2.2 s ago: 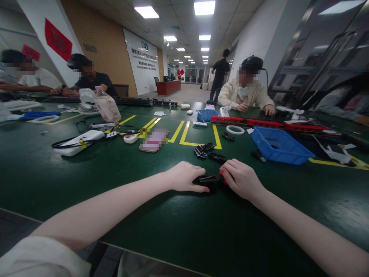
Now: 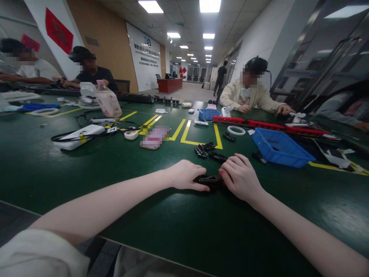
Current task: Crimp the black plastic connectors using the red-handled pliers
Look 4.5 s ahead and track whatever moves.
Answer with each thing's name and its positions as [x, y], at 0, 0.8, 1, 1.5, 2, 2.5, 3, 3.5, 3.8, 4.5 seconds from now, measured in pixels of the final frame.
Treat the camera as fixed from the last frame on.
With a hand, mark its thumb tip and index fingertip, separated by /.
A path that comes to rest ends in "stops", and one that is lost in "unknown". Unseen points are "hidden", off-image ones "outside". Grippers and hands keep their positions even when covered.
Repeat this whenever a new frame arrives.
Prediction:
red-handled needle-nose pliers: [222, 178] [230, 171] [230, 172] [237, 177] [237, 175] [238, 176] [237, 183] [235, 187] stops
black plastic connector: [204, 182] [203, 187] [203, 187] [202, 188] [202, 188] [201, 186] [199, 184] [196, 187] [196, 187] [199, 183]
left hand: [209, 192]/[198, 179] [207, 200]/[198, 181] [206, 204]/[196, 182] [205, 202]/[196, 183] [203, 201]/[203, 182] [203, 201]/[195, 184] [203, 205]/[188, 183] [192, 208]/[182, 180] [194, 208]/[212, 164] [203, 204]/[211, 176]
right hand: [221, 169]/[222, 174] [229, 163]/[231, 169] [229, 166]/[230, 168] [245, 187]/[240, 166] [247, 190]/[244, 169] [247, 187]/[243, 169] [241, 193]/[240, 175] [242, 196]/[240, 177] [241, 196]/[239, 176] [239, 197]/[234, 179]

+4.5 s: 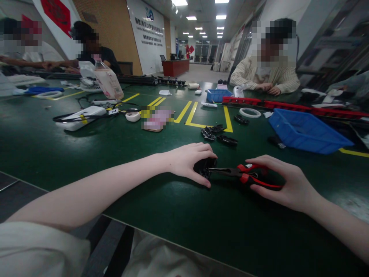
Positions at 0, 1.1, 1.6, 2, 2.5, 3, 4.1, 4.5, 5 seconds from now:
red-handled needle-nose pliers: [244, 174] [242, 173] [242, 170] [241, 169] [240, 167] [244, 166] [240, 168] [243, 168] [244, 168]
left hand: [209, 189]/[219, 160] [208, 181]/[224, 153] [206, 171]/[218, 157] [208, 171]/[211, 160] [210, 171]/[209, 159] [209, 173]/[210, 160] [211, 171]/[207, 161] [216, 178]/[201, 163] [214, 174]/[205, 161]

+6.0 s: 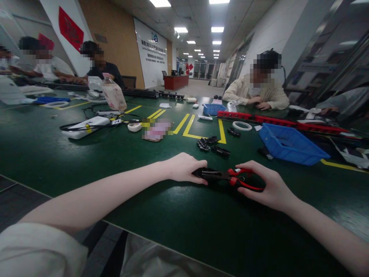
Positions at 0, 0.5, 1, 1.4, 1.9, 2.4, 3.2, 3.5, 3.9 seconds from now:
right hand: [239, 186]/[236, 169] [238, 187]/[236, 170] [238, 186]/[235, 171] [239, 185]/[236, 171] [238, 190]/[235, 173] [241, 192]/[236, 175] [236, 191]/[230, 174] stops

